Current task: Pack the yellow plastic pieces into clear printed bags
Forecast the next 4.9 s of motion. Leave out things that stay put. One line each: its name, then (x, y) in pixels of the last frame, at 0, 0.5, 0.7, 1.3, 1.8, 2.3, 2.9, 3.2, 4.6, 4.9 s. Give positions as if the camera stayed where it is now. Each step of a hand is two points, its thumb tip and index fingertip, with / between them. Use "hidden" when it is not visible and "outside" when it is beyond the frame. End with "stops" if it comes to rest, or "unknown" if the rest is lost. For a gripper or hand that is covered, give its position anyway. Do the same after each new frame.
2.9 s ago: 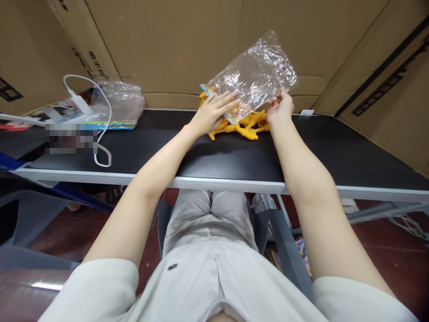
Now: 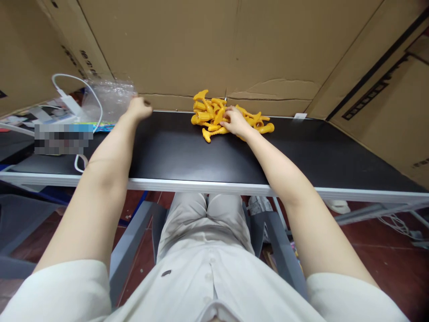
yellow T-handle corkscrew: (219, 115) (226, 102) (220, 98) (206, 105) (206, 106) (206, 108) (208, 108) stops
left hand: (153, 108)/(152, 107) (212, 103)/(218, 76) (215, 120)/(225, 101) (205, 112)/(211, 99) (206, 113)/(211, 100) (205, 114)/(210, 100) (209, 114)/(211, 103) (212, 115)/(211, 106) (209, 119)/(211, 108) (209, 117)/(210, 109)
right hand: (217, 125)/(219, 120) (223, 110)/(221, 108) (221, 107)/(215, 108) (216, 110)/(214, 105) (219, 112)/(215, 105) (216, 112)/(216, 109) (222, 107)/(219, 107) (228, 104)/(221, 107) stops

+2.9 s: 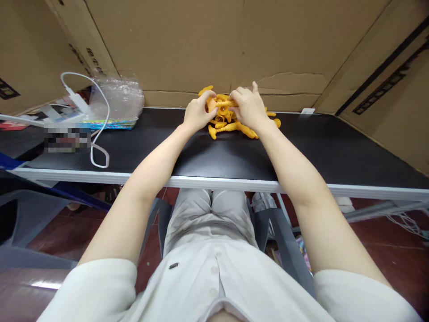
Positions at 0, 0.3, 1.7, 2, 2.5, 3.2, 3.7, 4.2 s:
left hand: (214, 110)/(216, 99) (218, 111)/(216, 102) (215, 116)/(217, 104) (214, 114)/(215, 105) (220, 113)/(214, 111) (216, 115)/(214, 107) (212, 114)/(215, 102) (211, 113)/(212, 101)

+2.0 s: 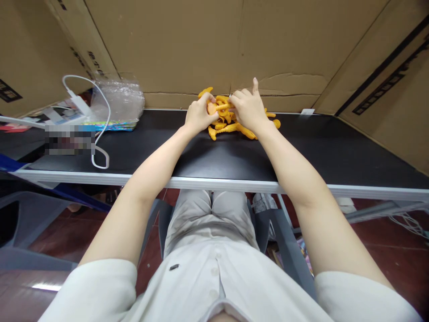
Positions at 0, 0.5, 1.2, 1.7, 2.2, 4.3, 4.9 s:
yellow T-handle corkscrew: (214, 108) (216, 111) (213, 110) (213, 106) (213, 107) (166, 113) (155, 113)
yellow plastic corkscrew sleeve: (228, 106) (227, 108) (226, 106) (227, 105) (228, 106) (270, 105) (275, 107)
left hand: (214, 115)/(215, 106) (220, 114)/(214, 112) (215, 116)/(214, 108) (212, 116)/(215, 103) (211, 114)/(212, 102) (171, 123)/(172, 116) (158, 127)/(159, 117)
right hand: (232, 105)/(226, 107) (231, 103)/(224, 109) (230, 104)/(224, 107) (229, 107)/(225, 104) (229, 108)/(225, 104) (268, 117)/(268, 123) unknown

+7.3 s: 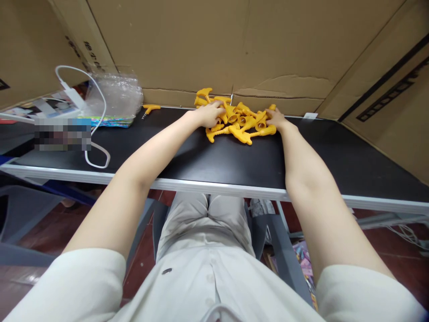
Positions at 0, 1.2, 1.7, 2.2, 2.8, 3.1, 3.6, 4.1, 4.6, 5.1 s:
yellow T-handle corkscrew: hidden (254, 110) (268, 111) (263, 117) (266, 111) (255, 82) (210, 90) (208, 97) (208, 99) (207, 91)
yellow plastic corkscrew sleeve: hidden hidden (275, 122) (275, 122) (275, 121) (264, 93) (223, 101) (224, 102) (225, 103) (256, 84)
left hand: (216, 124)/(227, 113) (224, 119)/(230, 112) (223, 121)/(230, 113) (224, 121)/(229, 113) (220, 121)/(229, 110) (222, 111)/(229, 92) (211, 101)/(215, 90) (208, 107)/(213, 93) (211, 107)/(212, 94) (203, 106)/(204, 100)
right hand: (264, 123)/(263, 109) (257, 120)/(257, 120) (266, 117)/(269, 116) (264, 117)/(267, 115) (265, 117)/(270, 115) (260, 95)/(257, 89) (220, 105)/(219, 101) (225, 108)/(223, 100) (225, 108)/(224, 102) (251, 87)/(250, 79)

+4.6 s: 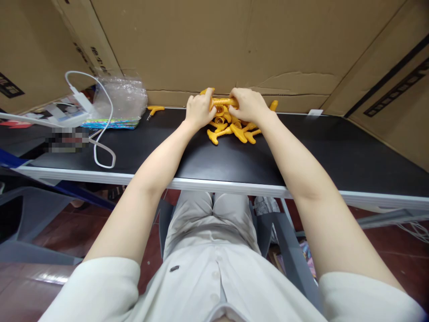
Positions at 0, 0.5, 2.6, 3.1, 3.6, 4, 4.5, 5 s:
yellow T-handle corkscrew: (211, 99) (210, 92) hidden (166, 93) (159, 109) (158, 109) (165, 110) (158, 110)
yellow plastic corkscrew sleeve: (228, 102) (258, 83) (282, 108) stops
left hand: (214, 107)/(215, 94) (206, 106)/(207, 100) unknown
right hand: (228, 108)/(227, 102) (254, 86)/(253, 78) (272, 120)/(275, 117) (272, 120)/(274, 117) (275, 117)/(273, 116) (258, 113)/(255, 114) (255, 112)/(252, 116) (249, 117)/(254, 116)

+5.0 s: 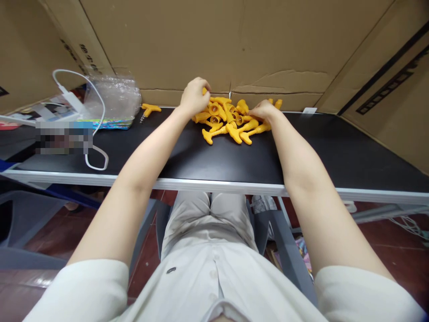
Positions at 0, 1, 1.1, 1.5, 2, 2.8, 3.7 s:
yellow T-handle corkscrew: hidden (213, 98) (213, 97) (194, 89) (200, 89) (200, 94) (203, 103)
yellow plastic corkscrew sleeve: hidden (212, 70) (219, 72) (219, 96) (222, 99) stops
left hand: (206, 96)/(212, 95) (218, 86)/(220, 83) (220, 86)/(219, 87) (209, 100)/(216, 98) (200, 97)/(210, 90) (200, 104)/(205, 94) (205, 109)/(207, 101)
right hand: (245, 115)/(249, 114) (207, 96)/(211, 96) (205, 96)/(211, 96) (213, 83)/(217, 89) (211, 104)/(217, 101) (208, 106)/(214, 103) (213, 107)/(217, 101)

